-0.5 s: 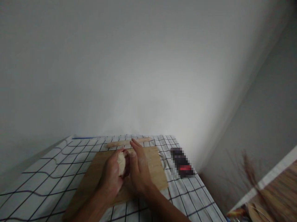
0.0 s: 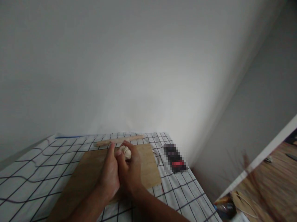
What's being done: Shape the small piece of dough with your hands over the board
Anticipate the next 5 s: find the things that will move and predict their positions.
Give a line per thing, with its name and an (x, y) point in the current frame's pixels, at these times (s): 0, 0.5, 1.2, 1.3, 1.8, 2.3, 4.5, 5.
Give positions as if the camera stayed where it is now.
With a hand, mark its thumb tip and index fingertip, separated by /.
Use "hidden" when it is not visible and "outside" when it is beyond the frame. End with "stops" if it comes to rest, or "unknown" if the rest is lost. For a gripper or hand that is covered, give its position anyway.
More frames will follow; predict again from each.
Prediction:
small piece of pale dough: (125, 152) (141, 148) (117, 160) (113, 162) (115, 166) (134, 150) hidden (108, 148)
left hand: (117, 145)/(129, 146) (117, 146)/(125, 141) (122, 144)/(125, 145) (119, 142)/(125, 149) (118, 149)/(120, 155) (118, 145)/(128, 145) (122, 146)/(127, 145) (114, 144)/(112, 142)
right hand: (120, 152)/(123, 144) (135, 141)/(132, 153) (137, 146)/(129, 142) (135, 146)/(127, 145) (128, 149)/(122, 147) (129, 148)/(128, 144) unknown

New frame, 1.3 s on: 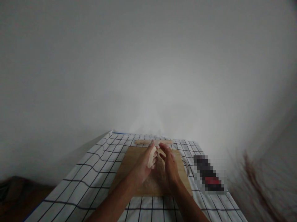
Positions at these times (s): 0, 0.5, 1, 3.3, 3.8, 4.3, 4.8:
small piece of pale dough: (151, 157) (152, 161) (168, 151) hidden (147, 145) (150, 158) (174, 150)
left hand: (156, 142)/(160, 149) (155, 147)/(156, 153) (154, 143)/(162, 146) (158, 145)/(161, 145) (152, 143)/(150, 141) (151, 146)/(153, 150) (157, 144)/(162, 146)

